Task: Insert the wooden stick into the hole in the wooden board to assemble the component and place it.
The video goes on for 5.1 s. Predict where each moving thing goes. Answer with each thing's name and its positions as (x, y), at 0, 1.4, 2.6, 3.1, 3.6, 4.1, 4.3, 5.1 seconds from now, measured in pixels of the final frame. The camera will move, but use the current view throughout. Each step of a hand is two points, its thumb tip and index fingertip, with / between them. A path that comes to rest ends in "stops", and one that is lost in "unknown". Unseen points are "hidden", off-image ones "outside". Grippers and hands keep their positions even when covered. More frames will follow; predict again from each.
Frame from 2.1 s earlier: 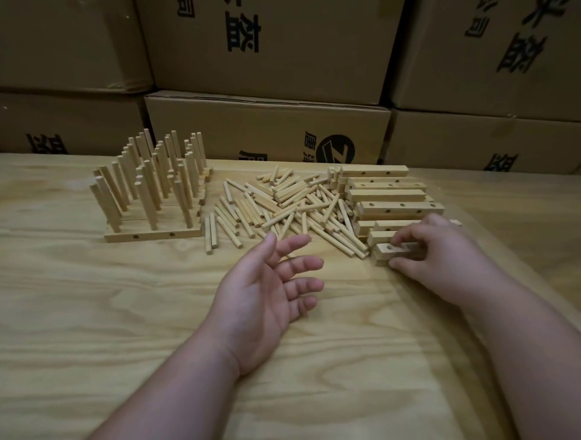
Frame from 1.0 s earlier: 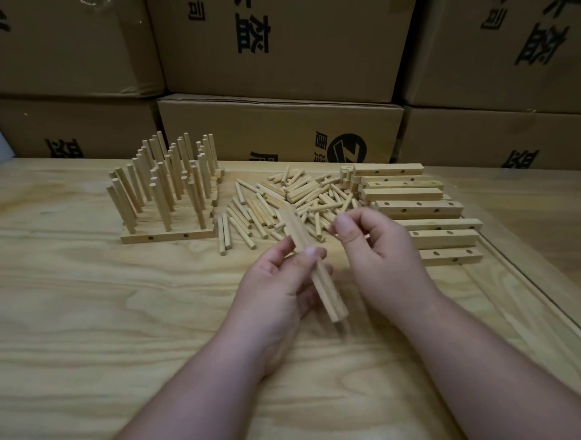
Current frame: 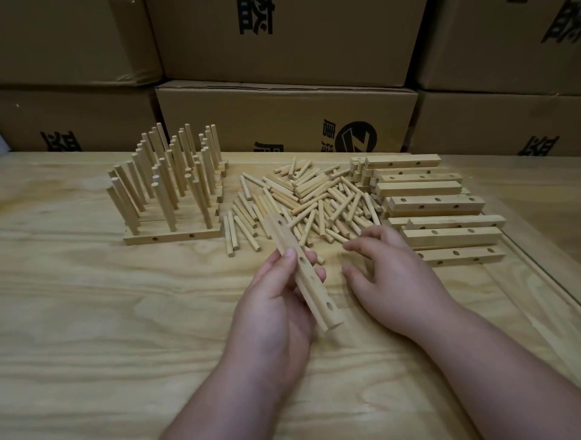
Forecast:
wooden board with holes: (304, 272) (297, 272) (291, 255) (298, 288) (310, 315) (308, 313) (313, 317) (315, 295)
round wooden stick: hidden (362, 245) (377, 232) (377, 235) (344, 234) (341, 241) (343, 243) (345, 237)
round wooden stick: hidden hidden (393, 243) (391, 247) (390, 254) (389, 241) (388, 239) (388, 231)
left hand: (299, 251)/(304, 240) (291, 246)/(316, 236) (285, 229)/(328, 250) (279, 237)/(320, 240) (305, 248)/(325, 260) (288, 243)/(319, 246) (301, 245)/(316, 246) (314, 251)/(306, 230)
right hand: (343, 265)/(343, 241) (346, 248)/(337, 235) (390, 214)/(377, 221) (380, 212)/(372, 223) (364, 226)/(351, 224) (351, 230)/(359, 237) (353, 232)/(361, 241) (357, 225)/(367, 239)

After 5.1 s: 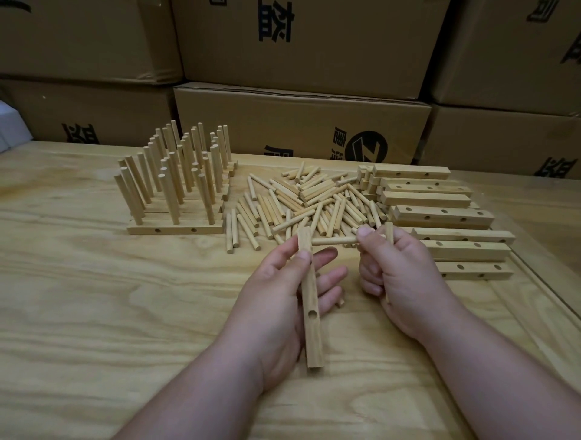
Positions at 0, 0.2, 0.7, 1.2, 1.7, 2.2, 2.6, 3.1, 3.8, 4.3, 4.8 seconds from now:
wooden board with holes: (310, 298) (311, 298) (313, 293) (304, 285) (309, 283) (316, 277) (315, 278) (320, 268) (292, 246) stops
round wooden stick: (346, 240) (349, 241) (349, 226) (319, 209) (336, 216) (333, 209) (334, 209) (346, 201) (258, 179) (266, 182) (281, 181)
round wooden stick: (389, 238) (395, 237) (394, 290) (355, 254) (353, 256) (359, 255) (356, 256) (362, 246) (300, 202) (309, 211) (320, 215)
round wooden stick: (340, 302) (340, 302) (340, 302) (340, 302) (340, 302) (340, 302) (340, 302) (340, 302) (357, 269) (370, 243) (361, 243)
left hand: (312, 252)/(306, 231) (311, 251)/(308, 229) (311, 255)/(320, 247) (300, 249)/(322, 239) (309, 247)/(327, 244) (314, 251)/(310, 230) (314, 252)/(304, 226) (329, 262)/(313, 225) (292, 239)/(298, 225) (294, 240)/(289, 219) (301, 243)/(293, 218)
right hand: (358, 229)/(368, 244) (363, 224)/(368, 253) (398, 206)/(372, 250) (355, 229)/(355, 251) (357, 236)/(351, 250) (363, 230)/(342, 247) (352, 233)/(336, 253) (368, 222)/(344, 233) (326, 276)/(329, 278) (361, 247)/(356, 243) (346, 256)/(346, 250)

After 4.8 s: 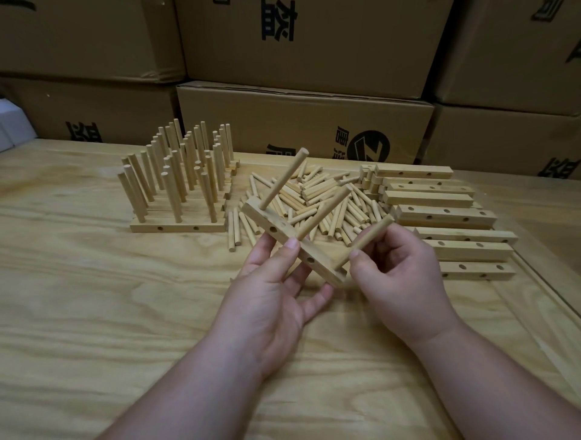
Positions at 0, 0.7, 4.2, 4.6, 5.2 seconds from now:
wooden board with holes: (293, 245) (282, 241) hidden (165, 234) (165, 234)
round wooden stick: (283, 180) (258, 182) hidden (116, 204) (116, 204)
round wooden stick: (322, 213) (305, 206) hidden (158, 203) (158, 203)
round wooden stick: (363, 241) (350, 230) hidden (198, 205) (198, 205)
right hand: (348, 254)/(349, 248) (320, 267)/(334, 259) unknown

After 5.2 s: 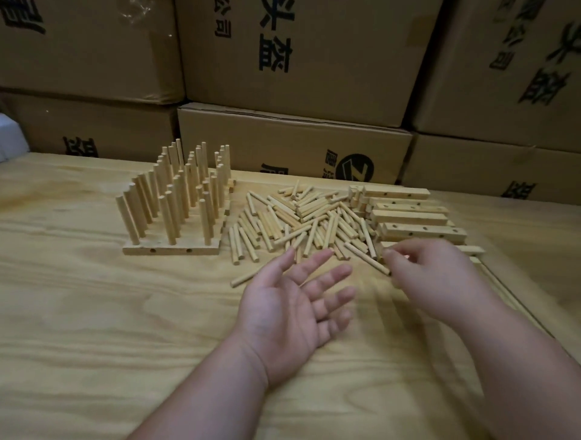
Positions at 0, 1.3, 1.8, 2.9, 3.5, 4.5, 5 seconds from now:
wooden board with holes: (475, 261) (298, 243) (257, 268) (264, 269) (271, 266) (263, 264) (298, 280)
round wooden stick: hidden hidden hidden hidden (344, 256) (371, 256) (327, 211)
round wooden stick: hidden hidden hidden (329, 297) (361, 310) (285, 317) hidden
round wooden stick: hidden hidden hidden (312, 256) (334, 263) (294, 308) hidden

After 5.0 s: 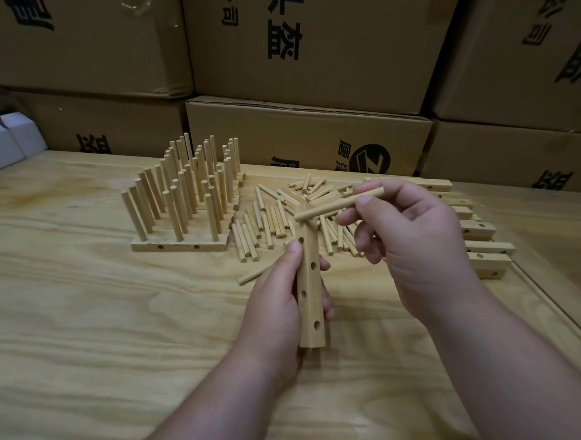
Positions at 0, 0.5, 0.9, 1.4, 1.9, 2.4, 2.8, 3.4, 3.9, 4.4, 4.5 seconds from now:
wooden board with holes: (310, 277) (309, 273) (312, 279) (310, 292) (312, 294) (310, 297) (313, 300) (311, 297) (306, 294) (293, 284) (294, 284)
round wooden stick: (340, 204) (340, 205) (345, 211) (343, 224) (349, 223) (346, 228) (347, 229) (342, 228) (339, 226) (304, 206) (306, 206)
left hand: (295, 240)/(329, 267) (301, 235)/(326, 266) (302, 242)/(327, 271) (292, 239)/(330, 266) (302, 237)/(327, 266) (303, 242)/(324, 272) (310, 247)/(325, 274) (297, 241)/(321, 272) (290, 236)/(319, 267) (274, 234)/(309, 259) (276, 233)/(310, 259)
right hand: (363, 201)/(352, 196) (354, 203)/(352, 199) (360, 205)/(356, 211) (361, 213)/(360, 218) (364, 208)/(369, 218) (367, 213)/(367, 236) (369, 205)/(371, 239) (357, 204)/(368, 241) (353, 204)/(360, 243) (312, 271)/(311, 293) (315, 276)/(316, 293)

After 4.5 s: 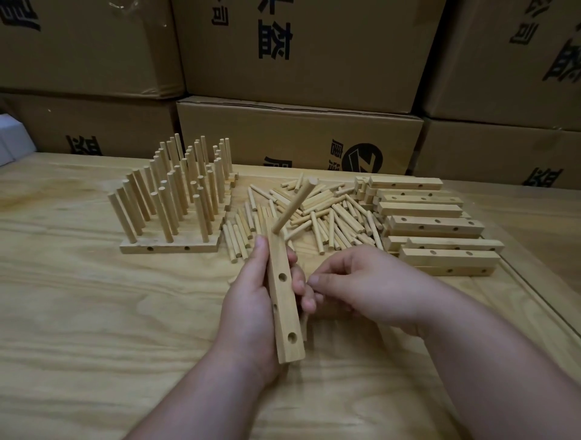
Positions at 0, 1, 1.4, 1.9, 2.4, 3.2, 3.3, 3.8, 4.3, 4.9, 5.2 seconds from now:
wooden board with holes: (282, 284) (275, 287) (279, 289) (283, 291) (288, 297) (290, 297) (287, 292) (258, 289) (249, 283) stops
round wooden stick: (294, 206) (283, 213) (295, 216) (311, 221) (319, 227) (322, 228) (319, 225) (236, 191) (229, 211) (249, 214) (251, 216)
round wooden stick: (306, 318) (303, 259) (309, 259) (319, 276) (321, 278) (301, 288) (294, 286) (246, 235) (249, 234) (272, 242) (272, 244)
round wooden stick: hidden hidden hidden hidden hidden hidden hidden (302, 284) (312, 260) (296, 284) (296, 289)
left hand: (264, 234)/(299, 260) (249, 234)/(280, 255) (255, 235)/(289, 259) (261, 236)/(295, 263) (262, 240)/(304, 281) (263, 239)/(300, 280) (265, 238)/(311, 270) (244, 237)/(267, 256) (223, 244)/(256, 253) (215, 240)/(249, 257) (213, 242)/(247, 261)
right hand: (304, 276)/(306, 293) (322, 251)/(325, 254) (328, 243)/(333, 250) (298, 276)/(306, 289) (297, 280)/(309, 298) (300, 279)/(315, 293) (289, 268)/(302, 284) (298, 253)/(305, 290) (330, 234)/(318, 246) (306, 250)/(300, 265) (307, 261)/(299, 271)

